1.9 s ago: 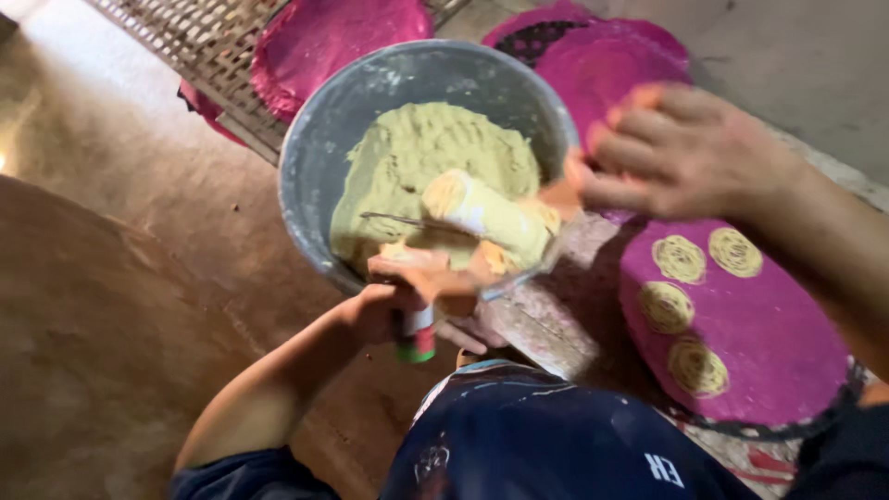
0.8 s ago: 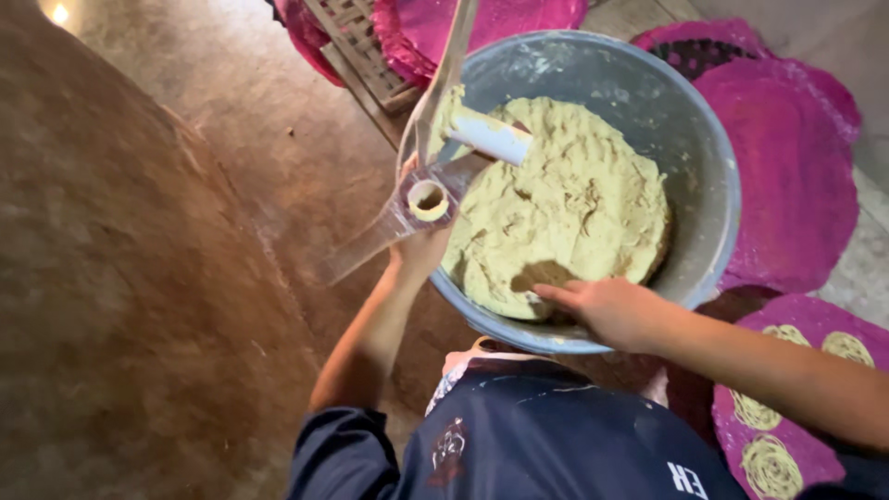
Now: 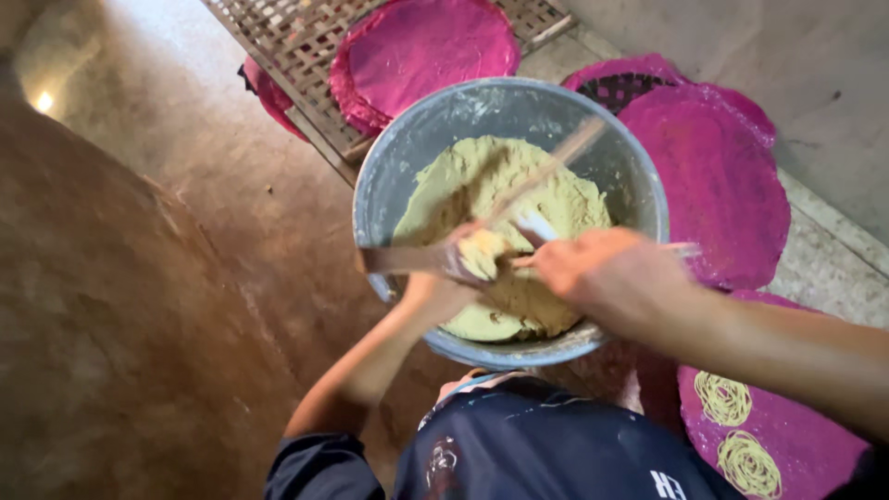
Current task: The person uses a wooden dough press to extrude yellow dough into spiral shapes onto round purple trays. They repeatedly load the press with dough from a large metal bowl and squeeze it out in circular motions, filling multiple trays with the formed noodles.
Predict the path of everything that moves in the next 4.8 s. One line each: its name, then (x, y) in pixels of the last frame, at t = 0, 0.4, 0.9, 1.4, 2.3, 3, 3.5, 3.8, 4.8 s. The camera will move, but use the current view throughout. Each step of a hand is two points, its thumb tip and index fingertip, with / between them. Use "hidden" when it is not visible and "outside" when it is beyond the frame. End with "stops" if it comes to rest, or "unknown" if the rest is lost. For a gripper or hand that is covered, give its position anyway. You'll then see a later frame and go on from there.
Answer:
wooden dough press: (479, 247) (481, 249) (489, 246) (487, 247) (441, 149) (782, 408) outside outside (876, 403)
thin wooden-handled dough knife: (583, 257) (548, 264) (558, 259) (552, 270) (513, 254) (506, 220) stops
left hand: (498, 275)/(486, 218) (491, 268)/(477, 205) (505, 276)/(511, 221) (488, 271)/(490, 198) (448, 166)/(440, 139) (701, 422)/(727, 383) outside outside (791, 277)/(808, 284)
right hand: (570, 278)/(556, 263) (542, 268)/(539, 260) (542, 272)/(544, 263) (550, 278)/(550, 266) (528, 268)/(516, 236) outside outside outside outside

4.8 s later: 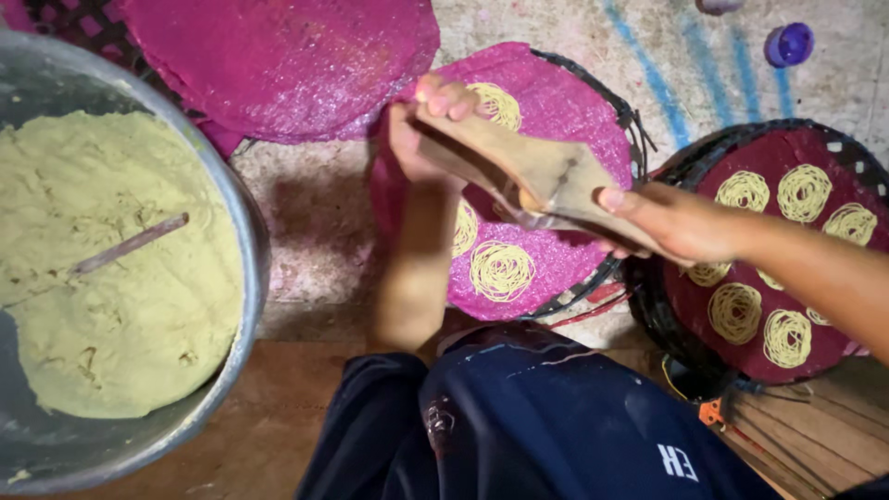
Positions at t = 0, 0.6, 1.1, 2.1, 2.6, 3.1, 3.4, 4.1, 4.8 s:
wooden dough press: (542, 178) (548, 150) (563, 129) (622, 132) (698, 167) (739, 171) (714, 180) (621, 184) (633, 158)
left hand: (401, 104)/(421, 99) (404, 75)/(426, 69) (420, 35)/(454, 39) (483, 204)/(486, 199) (517, 174)/(534, 164) (507, 161)/(513, 154) (524, 154)/(527, 136) (524, 94)/(545, 102) (515, 56)/(548, 68)
right hand: (609, 193)/(611, 240) (622, 174)/(624, 222) (643, 156)/(642, 207) (695, 163)/(626, 198) (792, 236)/(657, 209) (811, 246)/(693, 211) (777, 244)/(673, 223) (677, 209)/(669, 253) (702, 195)/(692, 250)

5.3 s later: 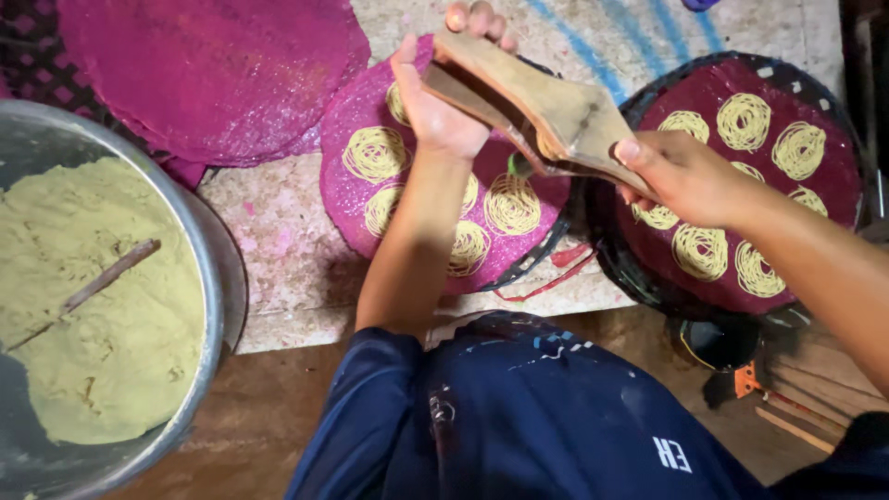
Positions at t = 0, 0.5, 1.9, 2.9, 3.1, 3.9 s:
wooden dough press: (556, 118) (553, 126) (480, 114) (502, 69) (499, 92) (587, 68)
left hand: (410, 38)/(456, 30) (501, 160)/(516, 134) (331, 53)/(373, 70) (352, 10)/outside (399, 60)/(448, 50) (444, 160)/(448, 142)
right hand: (622, 148)/(631, 191) (619, 156)/(626, 185) (537, 122)/(556, 149) (566, 84)/(576, 114) (563, 103)/(579, 123) (652, 108)/(630, 148)

